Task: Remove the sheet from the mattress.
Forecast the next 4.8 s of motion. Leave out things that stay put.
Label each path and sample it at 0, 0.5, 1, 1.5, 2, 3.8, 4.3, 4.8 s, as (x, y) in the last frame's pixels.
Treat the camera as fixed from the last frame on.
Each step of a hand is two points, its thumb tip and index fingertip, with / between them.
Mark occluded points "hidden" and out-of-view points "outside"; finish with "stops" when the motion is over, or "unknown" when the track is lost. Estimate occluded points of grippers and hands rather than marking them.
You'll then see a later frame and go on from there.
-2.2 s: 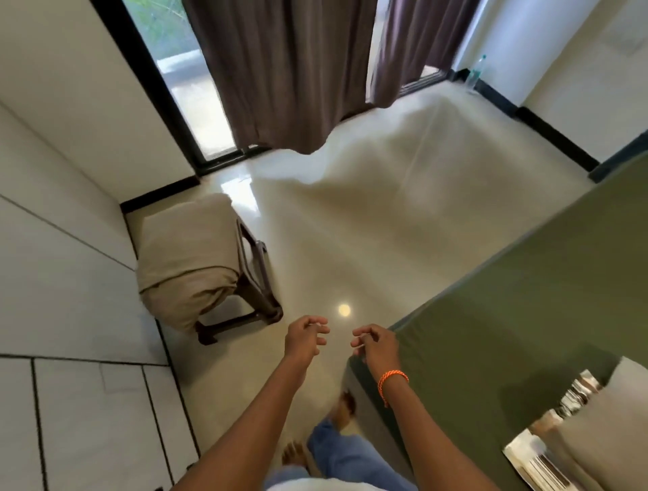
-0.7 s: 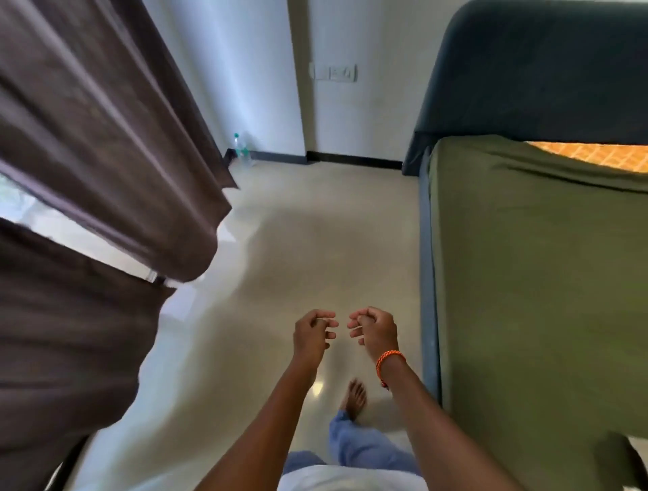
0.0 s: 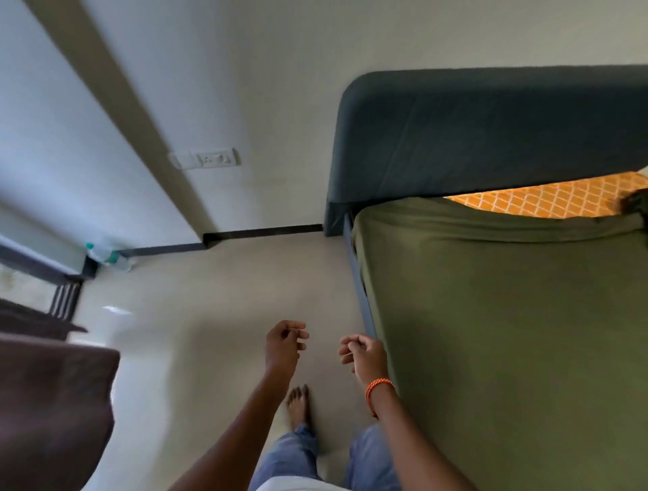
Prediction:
olive green bed sheet: (521, 344) (521, 344) (521, 344) (440, 251) (453, 245) hidden (516, 295) (493, 311)
left hand: (290, 341)/(305, 332) (324, 206)/(334, 217) (343, 217)/(350, 217) (357, 211)/(365, 210) (364, 216)/(367, 209) unknown
right hand: (352, 351)/(341, 351) (381, 244)/(373, 240) (374, 218)/(370, 216) (382, 208)/(378, 203) (373, 217)/(374, 213) unknown

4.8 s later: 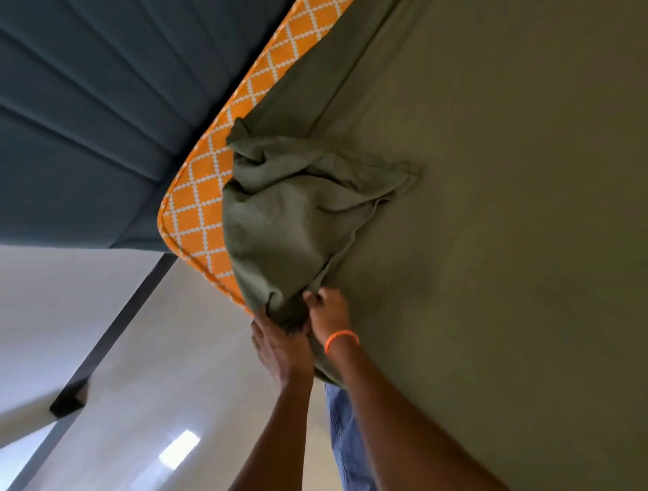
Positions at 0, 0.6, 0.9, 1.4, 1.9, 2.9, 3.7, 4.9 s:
olive green bed sheet: (476, 223) (565, 304) (625, 354) outside outside outside outside outside
left hand: (292, 335)/(266, 311) (335, 373)/(327, 377) (389, 381)/(389, 392) (532, 394)/(540, 382) outside outside outside outside
right hand: (305, 288)/(313, 304) (402, 392)/(395, 395) (405, 475)/(413, 432) (620, 431)/(616, 398) outside outside outside outside

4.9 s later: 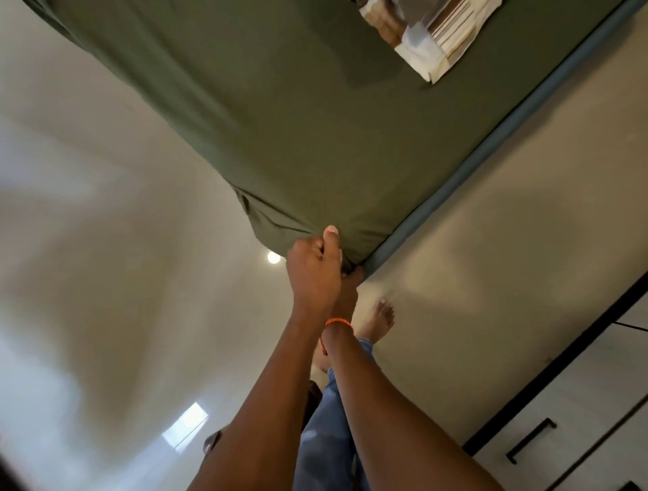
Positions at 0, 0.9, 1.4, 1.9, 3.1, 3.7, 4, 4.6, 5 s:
olive green bed sheet: (273, 91) (220, 21) (243, 47) outside (234, 31) outside stops
left hand: (329, 230)/(336, 267) (357, 218)/(311, 193) (325, 212)/(329, 185) (285, 13)/(288, 79) (300, 150)/(267, 121) (293, 121)/(296, 113) (376, 59)/(386, 36) outside outside
right hand: (325, 294)/(336, 292) (359, 174)/(375, 188) (352, 254)/(373, 196) (385, 181)/(380, 183) (370, 49)/(368, 36) (354, 72)/(338, 74) (454, 11)/(442, 12) outside outside

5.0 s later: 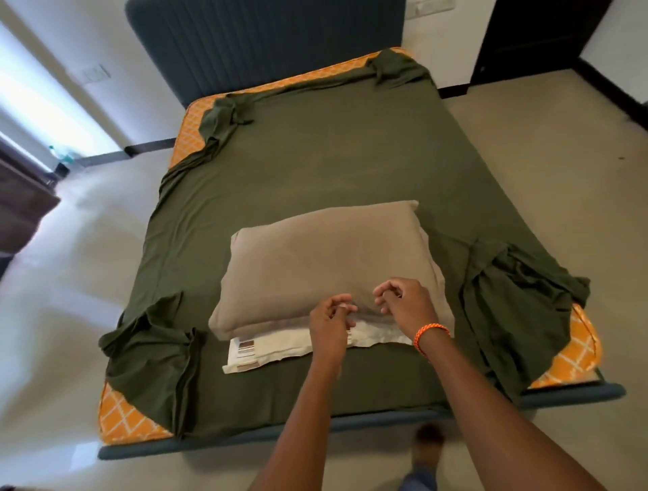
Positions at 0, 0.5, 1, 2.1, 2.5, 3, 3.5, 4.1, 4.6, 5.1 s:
olive green bed sheet: (319, 172) (319, 172) (319, 172) (319, 172) (319, 172) (319, 172) (363, 84) (347, 112) (348, 118) (356, 155)
left hand: (341, 310)/(352, 300) (418, 261)/(425, 252) (580, 194)/(587, 183) (494, 45)/(501, 33) (444, 34)/(447, 27) (400, 52)/(401, 61) (399, 75)/(397, 81) (354, 103)/(347, 118) (377, 104)/(378, 104) (348, 143)/(342, 155)
right hand: (393, 294)/(378, 298) (454, 246)/(446, 250) (603, 189)/(607, 192) (516, 27)/(518, 28) (452, 25)/(451, 22) (414, 50)/(412, 49) (371, 61)/(367, 58) (402, 94)/(401, 101) (339, 102)/(335, 101) (380, 138)/(380, 144)

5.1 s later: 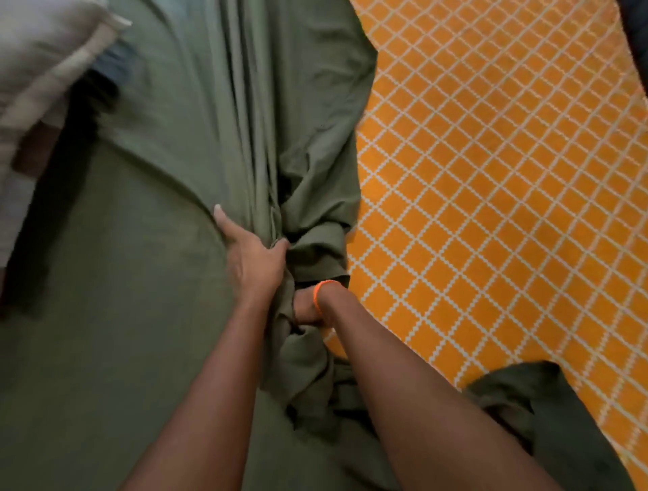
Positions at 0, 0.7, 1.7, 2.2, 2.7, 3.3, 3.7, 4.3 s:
olive green bed sheet: (202, 243) (190, 253) (178, 341) (233, 401) (190, 383) (139, 309) (141, 252) (137, 304)
left hand: (282, 239)/(225, 211) (262, 342)/(247, 348) (314, 354)/(315, 333) outside/(497, 462) (431, 425)/(421, 421) (200, 345)/(209, 351) (96, 252)/(113, 252) (70, 275)/(65, 268)
right hand: (281, 329)/(283, 329) (263, 216)/(294, 189) (318, 347)/(308, 347) (529, 464)/(527, 434) (501, 455)/(505, 437) (246, 298)/(262, 278) (173, 196)/(202, 179) (108, 229)/(114, 230)

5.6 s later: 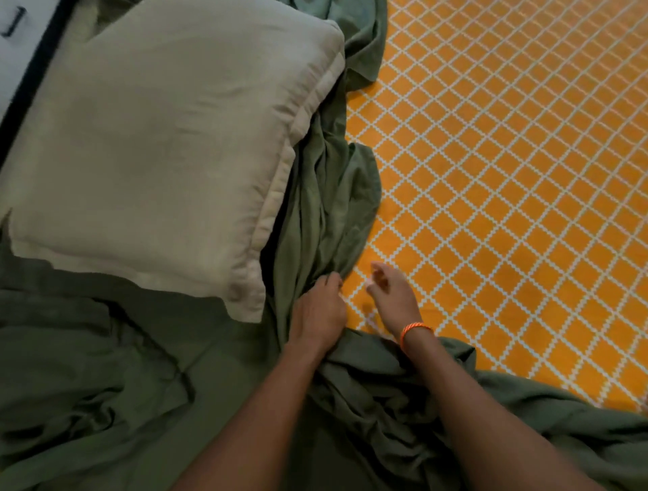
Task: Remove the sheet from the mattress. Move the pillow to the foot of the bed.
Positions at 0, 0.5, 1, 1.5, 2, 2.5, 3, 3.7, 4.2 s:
olive green bed sheet: (283, 334) (261, 110) stops
plain grey-beige pillow: (172, 157) (182, 162) (191, 167) (211, 153) (398, 162) (461, 186) stops
cream and brown striped pillow: (278, 211) (278, 211) (278, 211) (278, 211) (278, 211) (278, 211) (180, 151) (181, 157) (145, 127)

